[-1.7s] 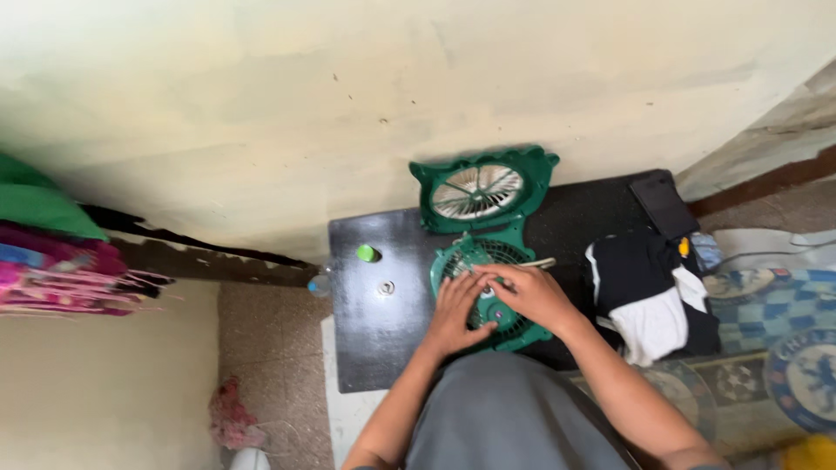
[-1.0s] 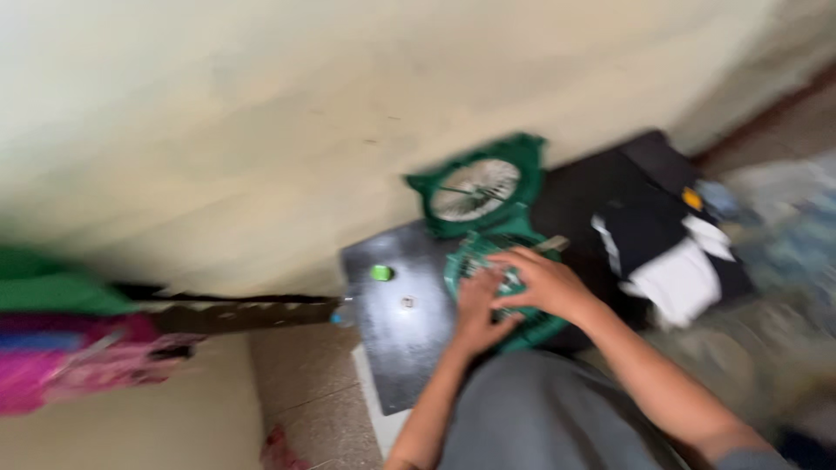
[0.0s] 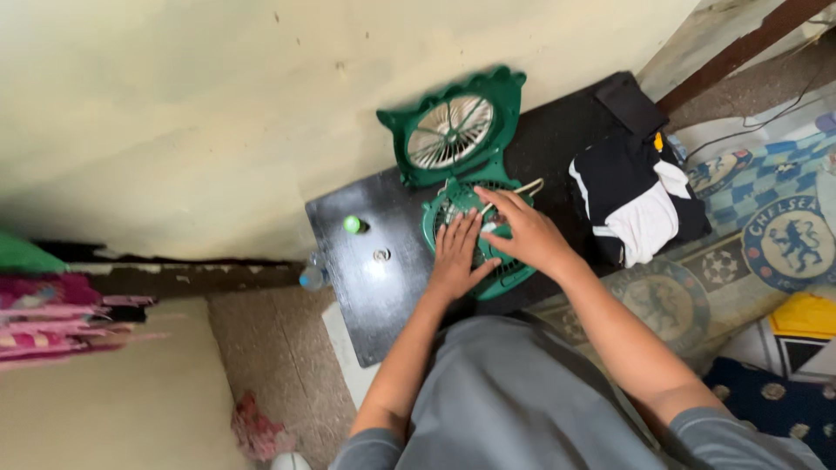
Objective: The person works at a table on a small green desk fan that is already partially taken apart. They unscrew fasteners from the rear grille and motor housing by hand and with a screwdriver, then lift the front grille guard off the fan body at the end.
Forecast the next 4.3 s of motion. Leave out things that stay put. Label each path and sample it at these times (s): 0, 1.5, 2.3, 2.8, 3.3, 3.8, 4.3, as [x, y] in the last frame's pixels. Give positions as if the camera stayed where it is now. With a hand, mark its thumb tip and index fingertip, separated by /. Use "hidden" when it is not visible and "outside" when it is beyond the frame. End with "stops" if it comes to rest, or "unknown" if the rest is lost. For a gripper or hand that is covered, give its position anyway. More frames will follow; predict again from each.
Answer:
small dark screwdriver: hidden [582, 253] [533, 267] [547, 266] [562, 262] [565, 257] [567, 256]
left hand: [500, 263]/[478, 215] [458, 304]/[420, 274] [488, 312]/[418, 275] [492, 308]/[424, 269] [497, 301]/[428, 263] stops
right hand: [489, 238]/[479, 191] [582, 257]/[581, 246] [529, 272]/[532, 263] [536, 274]/[549, 265] [549, 270]/[553, 259] [554, 261]/[556, 254] [556, 259]/[574, 256]

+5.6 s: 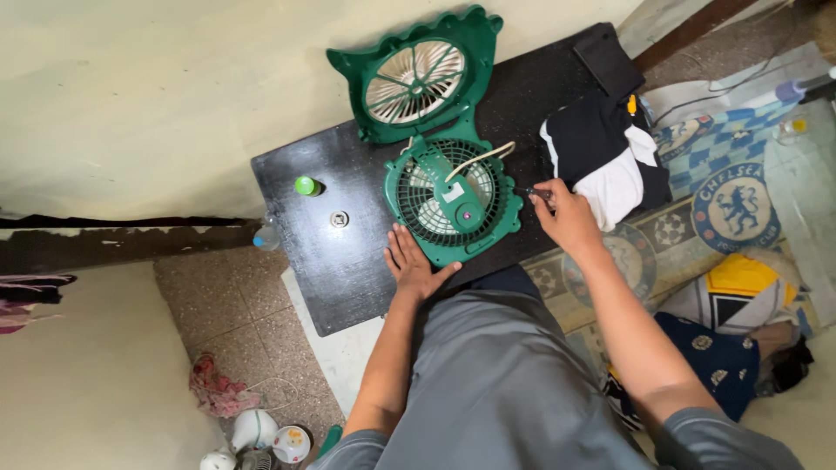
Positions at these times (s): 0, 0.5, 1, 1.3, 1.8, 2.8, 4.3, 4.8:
small dark screwdriver: [537, 193] [529, 185] [521, 177] [513, 169] [512, 173] [517, 181] [505, 177] [505, 179]
right hand: [533, 197]/[540, 187] [510, 165]/[530, 174] [509, 180]/[511, 177] [499, 165]/[513, 168] [503, 177]/[506, 169] [509, 185]/[509, 171] [494, 178]/[497, 181] [501, 184]/[499, 174]

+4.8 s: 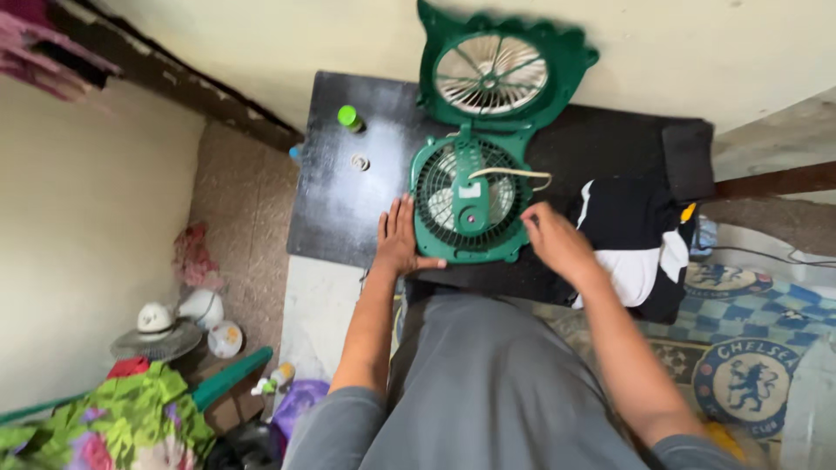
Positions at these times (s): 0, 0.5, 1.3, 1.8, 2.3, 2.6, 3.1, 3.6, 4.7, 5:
small dark screwdriver: [533, 219] [535, 241] [499, 258] [473, 249] [482, 253] [483, 248] [490, 256] [489, 255] [428, 257] [434, 246]
right hand: [527, 221]/[530, 212] [525, 243]/[525, 231] [494, 264]/[492, 255] [466, 256]/[475, 247] [472, 258]/[487, 251] [479, 255]/[482, 244] [476, 262]/[494, 255] [476, 261]/[473, 249] [421, 265]/[419, 253] [425, 256]/[433, 244]

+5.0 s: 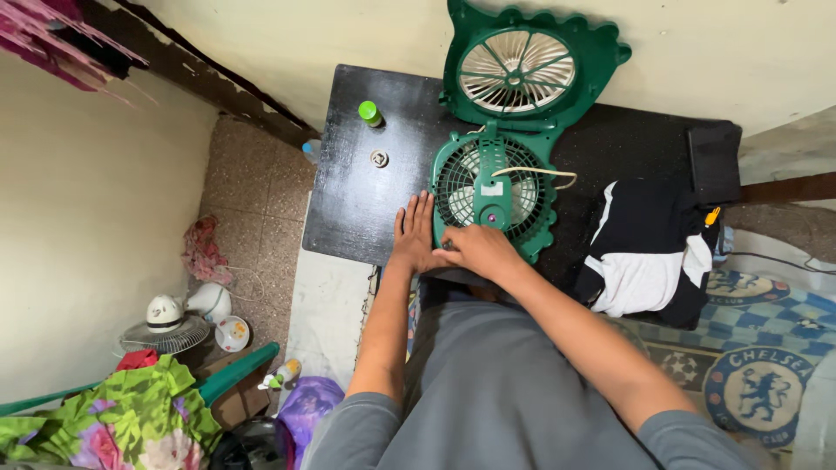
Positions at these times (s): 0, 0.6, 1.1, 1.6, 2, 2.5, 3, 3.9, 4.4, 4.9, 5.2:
small dark screwdriver: [448, 244] [444, 249] [430, 258] [431, 245] [433, 252] [491, 199] [454, 184] [453, 192] [452, 196] [433, 206] [424, 197]
left hand: [457, 260]/[428, 191] [451, 254]/[426, 190] [436, 257]/[419, 194] [446, 259]/[418, 193] [444, 257]/[419, 193] [463, 269]/[423, 195] [470, 270]/[444, 200] [439, 282]/[469, 230] [451, 210]/[456, 187] [435, 213]/[440, 197] [427, 202]/[434, 182]
right hand: [439, 254]/[448, 242] [435, 256]/[447, 245] [424, 266]/[419, 256] [420, 253]/[445, 242] [430, 260]/[433, 249] [476, 204]/[477, 186] [450, 188]/[456, 182] [459, 190]/[478, 200] [445, 204]/[459, 175] [474, 218]/[484, 194] [462, 223]/[529, 192]

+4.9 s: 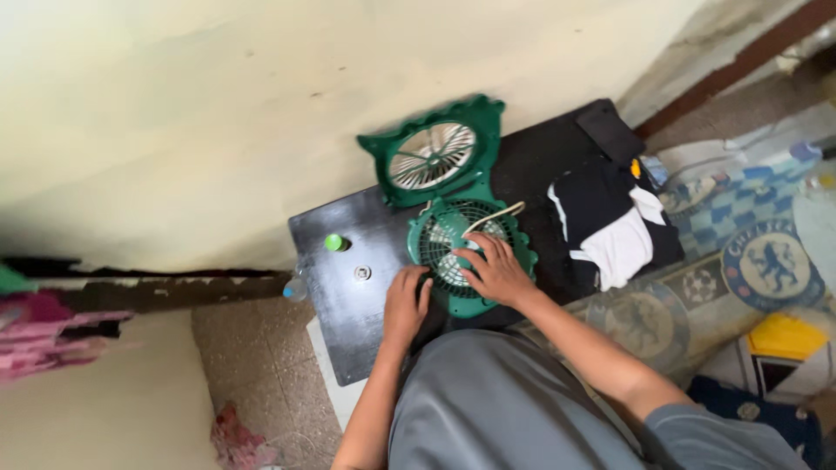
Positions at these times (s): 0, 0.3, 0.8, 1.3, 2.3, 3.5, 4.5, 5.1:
small dark screwdriver: [423, 279] [411, 277] [409, 267] [410, 273] [424, 267] [430, 281] [427, 270] [429, 272]
left hand: [428, 284]/[424, 269] [416, 279]/[413, 260] [411, 274]/[410, 256] [414, 277]/[415, 261] [424, 274]/[426, 259] [432, 287]/[424, 279] [430, 276]/[427, 257] [424, 281]/[423, 265]
right hand: [461, 270]/[458, 247] [454, 279]/[490, 224] [452, 294]/[484, 227] [456, 295]/[487, 228] [484, 298]/[491, 224] [489, 302]/[499, 226] [482, 304]/[490, 227] [481, 303]/[486, 227]

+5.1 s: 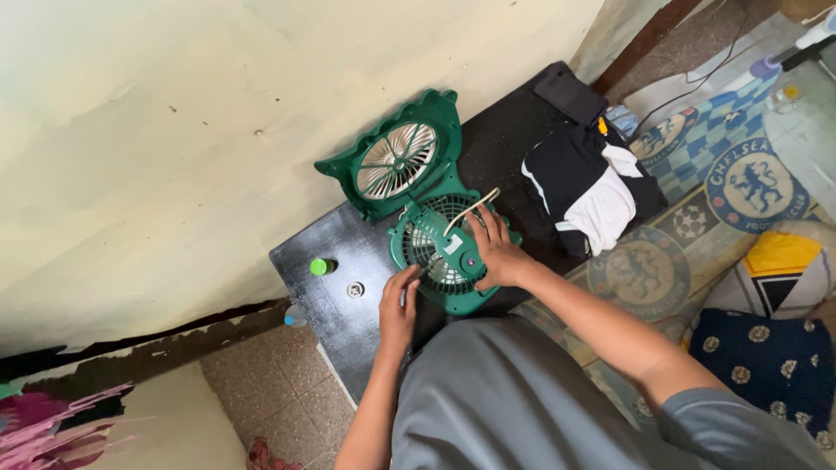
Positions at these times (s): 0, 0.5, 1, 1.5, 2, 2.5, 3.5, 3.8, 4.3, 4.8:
small dark screwdriver: [421, 272] [419, 274] [416, 282] [421, 277] [422, 277] [430, 280] [387, 236] [401, 221] stops
left hand: [418, 282]/[413, 266] [415, 287]/[411, 269] [419, 285]/[415, 274] [420, 286]/[415, 270] [416, 289]/[417, 272] [430, 288]/[428, 275] [386, 242]/[384, 232] [403, 226]/[397, 215] [410, 228]/[402, 201] [409, 226]/[396, 212]
right hand: [479, 289]/[468, 213] [481, 290]/[471, 213] [482, 290]/[472, 214] [481, 289]/[473, 212] [482, 288]/[474, 211] [486, 287]/[478, 210] [492, 283]/[487, 203] stops

